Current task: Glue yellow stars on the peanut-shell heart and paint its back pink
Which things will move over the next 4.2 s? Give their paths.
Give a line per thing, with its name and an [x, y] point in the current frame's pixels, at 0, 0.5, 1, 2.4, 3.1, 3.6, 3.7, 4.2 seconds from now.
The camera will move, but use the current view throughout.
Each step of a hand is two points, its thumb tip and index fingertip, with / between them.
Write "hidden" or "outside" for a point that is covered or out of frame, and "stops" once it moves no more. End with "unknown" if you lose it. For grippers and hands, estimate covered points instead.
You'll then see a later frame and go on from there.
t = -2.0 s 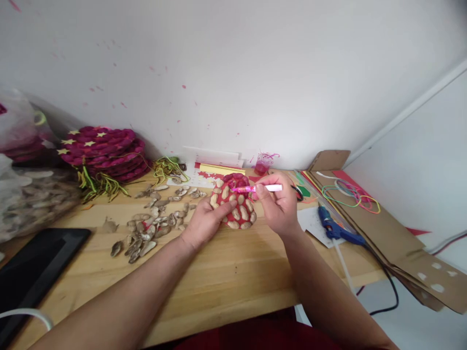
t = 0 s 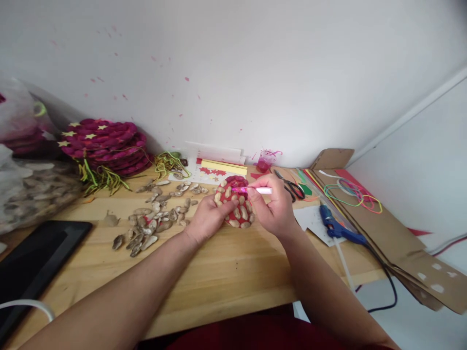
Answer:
white and pink paintbrush: [252, 191] [250, 192] [251, 190] [258, 185] [252, 189] [261, 184] stops
left hand: [244, 200]/[239, 208] [243, 201]/[238, 202] [242, 198]/[237, 203] [241, 197]/[239, 200] [243, 199]/[239, 201] [243, 199]/[239, 199] [243, 200]/[237, 198] [241, 200]/[219, 208]
right hand: [250, 188]/[252, 191] [247, 189]/[248, 192] [249, 189]/[251, 192] [255, 185]/[255, 185] [251, 187]/[252, 189] [262, 179]/[263, 182] stops

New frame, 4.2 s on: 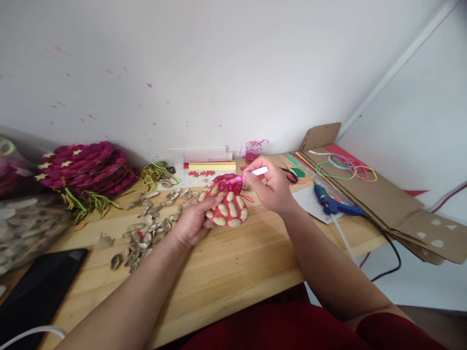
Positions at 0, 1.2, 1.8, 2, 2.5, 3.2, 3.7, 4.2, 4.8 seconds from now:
white and pink paintbrush: [248, 176] [250, 180] [252, 178] [255, 174] [254, 174] [254, 174] [254, 174] [256, 171] [257, 170]
left hand: [228, 198]/[210, 209] [231, 201]/[214, 208] [230, 203]/[213, 211] [229, 203]/[213, 211] [228, 202]/[211, 212] [227, 202]/[211, 212] [235, 204]/[230, 205] [236, 202]/[230, 212] [235, 201]/[233, 207]
right hand: [246, 173]/[248, 175] [246, 172]/[251, 176] [248, 172]/[253, 176] [250, 170]/[254, 174] [250, 169]/[254, 174] [250, 170]/[254, 174] [250, 168]/[254, 172] [253, 166]/[256, 170] [255, 165]/[258, 169]

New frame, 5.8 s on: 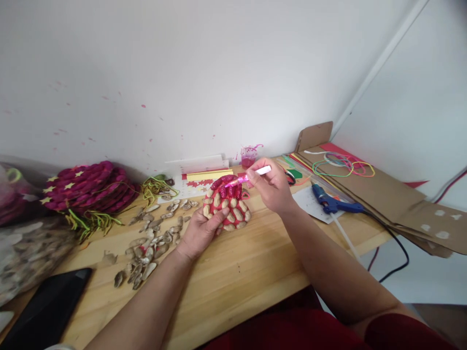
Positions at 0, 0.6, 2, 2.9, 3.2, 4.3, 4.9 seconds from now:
white and pink paintbrush: [250, 176] [249, 176] [253, 174] [250, 175] [249, 176] [245, 180] [267, 157]
left hand: [230, 209]/[219, 226] [228, 208]/[219, 223] [228, 209]/[227, 214] [232, 208]/[223, 222] [229, 207]/[219, 221] [225, 204]/[214, 217] [225, 201]/[217, 214]
right hand: [248, 171]/[251, 175] [248, 172]/[251, 176] [251, 169]/[254, 174] [249, 168]/[252, 174] [248, 169]/[251, 175] [243, 179]/[244, 181] [267, 147]/[272, 154]

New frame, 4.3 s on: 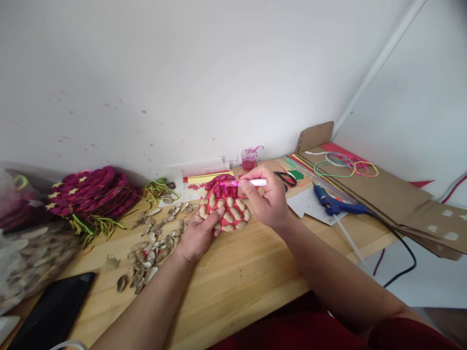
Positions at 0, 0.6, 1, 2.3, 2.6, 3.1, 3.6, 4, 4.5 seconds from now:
white and pink paintbrush: [244, 183] [266, 159] [255, 146] [241, 172] [230, 190] [232, 190] [233, 193] [227, 202] [224, 202]
left hand: [226, 208]/[215, 220] [226, 204]/[217, 217] [228, 204]/[223, 217] [227, 205]/[229, 209] [228, 206]/[228, 210] [229, 209]/[228, 212] [229, 209]/[227, 215] [225, 207]/[224, 213] [225, 207]/[220, 218]
right hand: [242, 182]/[244, 184] [267, 150]/[272, 156] [252, 141]/[255, 145] [238, 161]/[244, 167] [228, 187]/[231, 189] [230, 187]/[231, 189] [229, 191]/[230, 193] [223, 199]/[225, 202] [221, 202]/[222, 204]

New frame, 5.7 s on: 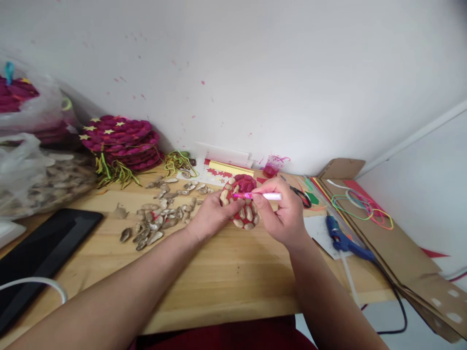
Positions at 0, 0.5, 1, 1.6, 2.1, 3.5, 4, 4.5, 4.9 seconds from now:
left hand: [251, 199]/[242, 205] [251, 201]/[242, 204] [250, 202]/[241, 208] [251, 205]/[245, 209] [252, 203]/[244, 204] [252, 201]/[241, 203] [250, 199]/[231, 208] [252, 204]/[231, 209] [252, 204]/[235, 207]
right hand: [254, 195]/[254, 196] [254, 195]/[254, 196] [252, 194]/[252, 197] [253, 194]/[252, 195] [255, 194]/[254, 195] [258, 189]/[258, 191] [262, 187]/[261, 189] stops

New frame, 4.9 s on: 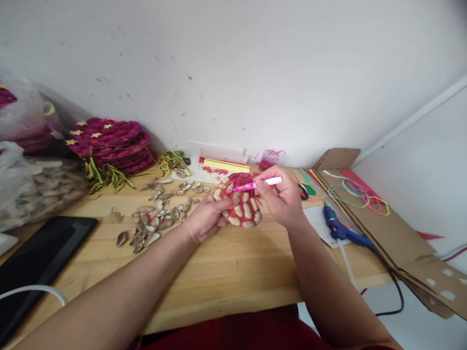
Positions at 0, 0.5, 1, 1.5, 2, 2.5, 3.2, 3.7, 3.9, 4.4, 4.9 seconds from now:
white and pink paintbrush: [257, 185] [257, 185] [258, 184] [255, 187] [254, 186] [276, 170] [274, 154] [290, 149] [279, 160] [254, 182] [252, 186]
left hand: [247, 200]/[231, 204] [248, 202]/[236, 202] [248, 201]/[233, 204] [248, 200]/[240, 197] [246, 200]/[240, 198] [244, 197]/[242, 198] [246, 196]/[244, 200] [246, 197]/[244, 198] [246, 197]/[243, 197] [246, 198]/[245, 201] [247, 201]/[243, 205]
right hand: [258, 181]/[258, 184] [258, 181]/[258, 184] [258, 180]/[258, 183] [256, 184]/[255, 185] [254, 185]/[253, 186] [280, 164]/[280, 168] [270, 152]/[274, 156] [290, 142]/[289, 149] [281, 150]/[282, 157] [255, 176]/[256, 180] [254, 181]/[253, 182]

